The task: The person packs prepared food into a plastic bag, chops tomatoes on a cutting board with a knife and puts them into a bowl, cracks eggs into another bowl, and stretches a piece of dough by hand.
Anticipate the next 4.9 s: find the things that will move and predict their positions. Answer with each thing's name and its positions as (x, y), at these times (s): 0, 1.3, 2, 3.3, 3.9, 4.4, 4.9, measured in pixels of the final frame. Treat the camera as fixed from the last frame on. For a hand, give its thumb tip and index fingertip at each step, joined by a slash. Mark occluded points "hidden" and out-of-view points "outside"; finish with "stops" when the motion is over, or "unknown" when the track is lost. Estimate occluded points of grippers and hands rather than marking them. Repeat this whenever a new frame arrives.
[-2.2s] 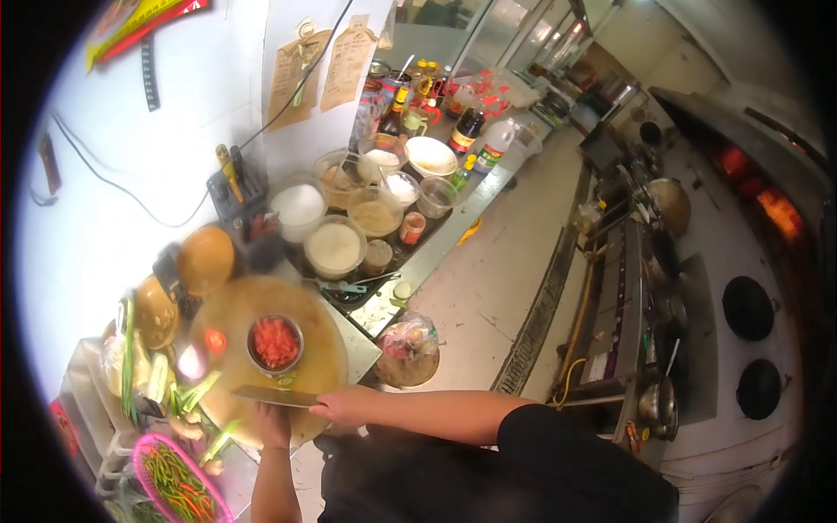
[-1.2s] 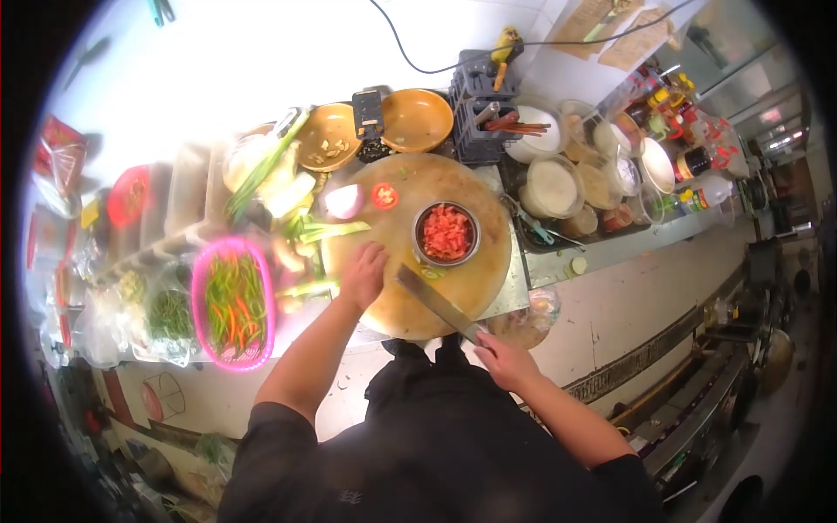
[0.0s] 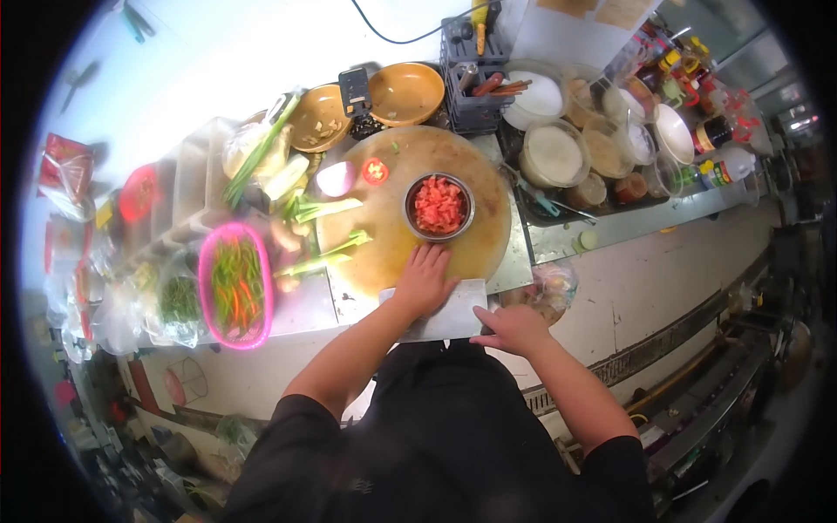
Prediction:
cleaver with wooden handle: (449, 311) (510, 284) (414, 266) (423, 267) (434, 271) (497, 318) (484, 313)
tomato half: (375, 171) (375, 171) (375, 171) (378, 170) (383, 259) (426, 276) (381, 192)
left hand: (455, 279)/(447, 250) (409, 240)/(400, 226) (308, 178)/(300, 160) (380, 186)/(389, 167) (392, 276)/(379, 247) (427, 290)/(425, 268) (386, 195)/(382, 184)
right hand: (478, 342)/(482, 311) (545, 329)/(545, 346) (462, 298)/(454, 276) (531, 371)/(538, 359) (487, 300)/(484, 291) (517, 370)/(528, 352) (512, 365)/(524, 350)

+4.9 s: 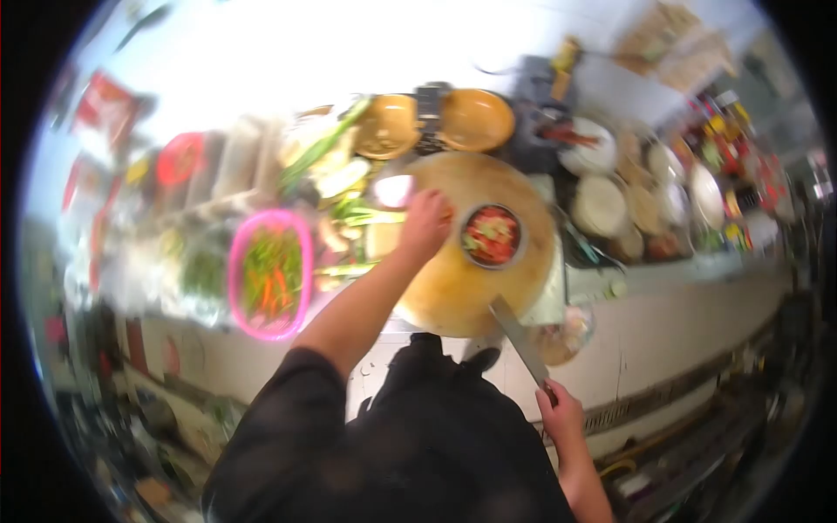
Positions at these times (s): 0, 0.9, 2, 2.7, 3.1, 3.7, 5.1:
cleaver with wooden handle: (521, 343) (450, 280) (466, 283) stops
tomato half: (445, 212) (427, 202) stops
clear plastic bag of peeled garlic: (169, 248) (169, 248) (153, 238) (211, 226) stops
brown egg: hidden hidden hidden (150, 255) (147, 251) (142, 246) (464, 465)
left hand: (449, 216)/(447, 205) (268, 280)/(254, 267) (113, 259)/(109, 250) (137, 272)/(138, 268) (131, 276)/(129, 270) (167, 268)/(165, 263) (420, 409)/(435, 397)
right hand: (539, 394)/(550, 382) (485, 324)/(482, 305) (129, 271)/(127, 242) (132, 238)/(124, 223) (175, 260)/(177, 250) (150, 239)/(158, 233) (477, 464)/(470, 451)

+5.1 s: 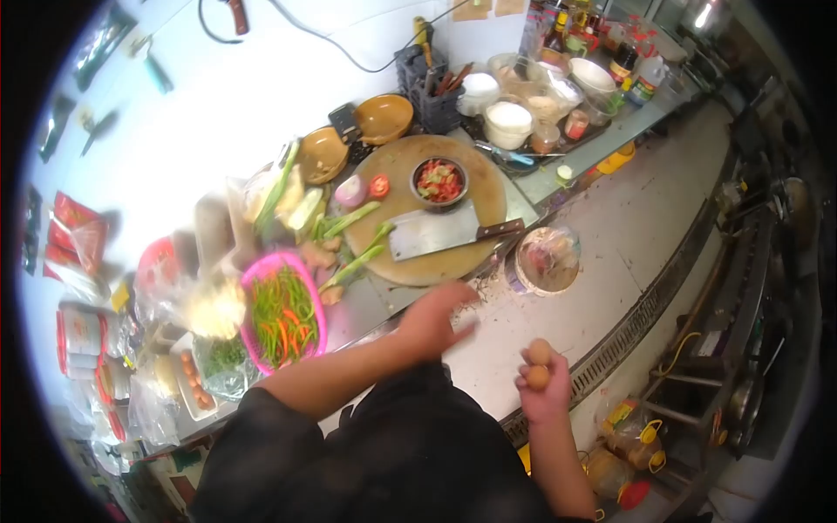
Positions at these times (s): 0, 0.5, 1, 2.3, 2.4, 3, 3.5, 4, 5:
small steel bowl of chopped tomatoes: (439, 182) (437, 182) (644, 166) (676, 80) stops
handful of chopped scallion: (438, 179) (434, 181) (638, 166) (676, 80) stops
brown egg: (539, 352) (661, 294) (716, 215) (741, 137) (738, 130) (734, 119) (735, 111) (727, 99) (711, 77)
brown egg: (538, 377) (654, 317) (712, 232) (743, 147) (740, 140) (737, 127) (738, 118) (731, 105) (713, 84)
small yellow and white bowl: hidden hidden hidden (679, 51) (679, 51) (679, 51) (679, 51) (683, 50) (686, 78)
left hand: (464, 312)/(469, 292) (416, 196)/(416, 198) (639, 165)/(638, 162) (692, 125)/(691, 126) (693, 133)/(691, 135) (706, 100)/(704, 100) (692, 59)/(690, 59) (686, 51)/(685, 52) (705, 79)/(700, 80)
right hand: (551, 351)/(537, 345) (666, 302)/(656, 297) (714, 222)/(707, 218) (741, 141)/(737, 140) (737, 134)/(734, 133) (734, 123)/(731, 122) (737, 115)/(734, 114) (730, 103)/(727, 103) (709, 79)/(705, 78)

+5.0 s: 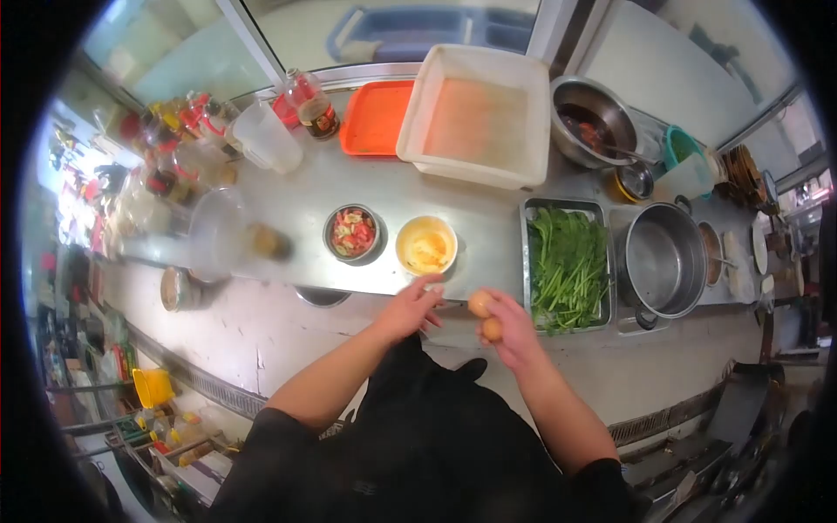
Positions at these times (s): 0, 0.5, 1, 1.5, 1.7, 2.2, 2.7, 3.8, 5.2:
brown egg: (481, 303) (405, 240) (416, 241) (425, 235) (425, 238) (424, 234) (427, 220) (296, 330) hidden
brown egg: (492, 328) (428, 237) (435, 225) (450, 240) (447, 243) (445, 239) hidden (438, 246) (373, 228)
left hand: (439, 291)/(436, 278) (401, 245)/(411, 233) (414, 249)/(419, 232) (421, 248)/(423, 226) (422, 247)/(420, 231) (421, 243)/(420, 227) (409, 231)/(422, 219) (293, 327)/(297, 324) (336, 251)/(329, 249)
right hand: (490, 302)/(480, 290) (430, 238)/(437, 226) (431, 234)/(442, 215) (433, 238)/(433, 230) (431, 245)/(435, 231) (429, 244)/(435, 228) (440, 237)/(437, 222) (429, 223)/(429, 227) (373, 240)/(374, 217)

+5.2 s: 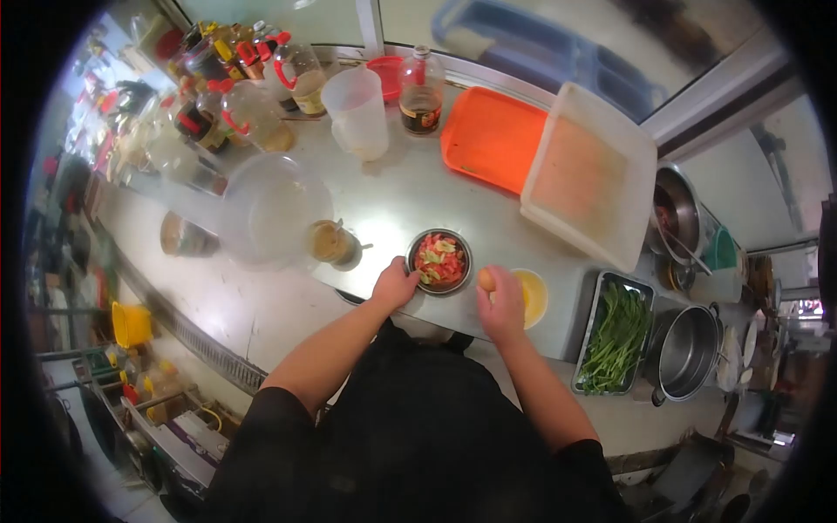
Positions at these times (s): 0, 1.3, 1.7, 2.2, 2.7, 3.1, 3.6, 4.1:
brown egg: (488, 278) (541, 298) (541, 304) (538, 298) (507, 292) (479, 287) (166, 268) hidden
left hand: (417, 275)/(404, 266) (537, 306)/(540, 292) (537, 309)/(537, 299) (529, 302)/(533, 291) (522, 293)/(535, 280) (479, 303)/(485, 272) (170, 278)/(170, 282) (321, 328)/(314, 325)
right hand: (483, 290)/(494, 268) (544, 310)/(545, 292) (541, 315)/(546, 294) (545, 313)/(549, 295) (555, 318)/(561, 300) (491, 304)/(495, 276) (411, 290)/(412, 273) (454, 344)/(457, 346)

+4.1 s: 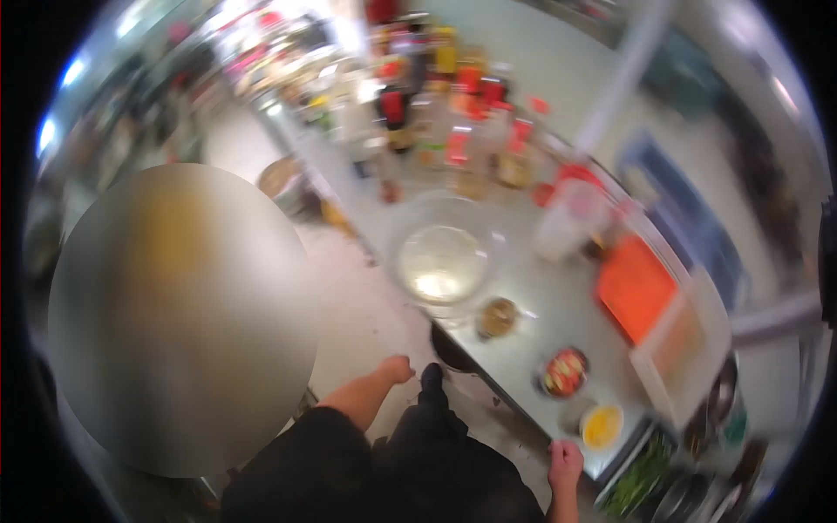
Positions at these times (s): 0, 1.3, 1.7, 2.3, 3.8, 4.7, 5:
left hand: (414, 373)/(405, 365) outside outside unknown
right hand: (557, 444)/(556, 446) outside outside unknown

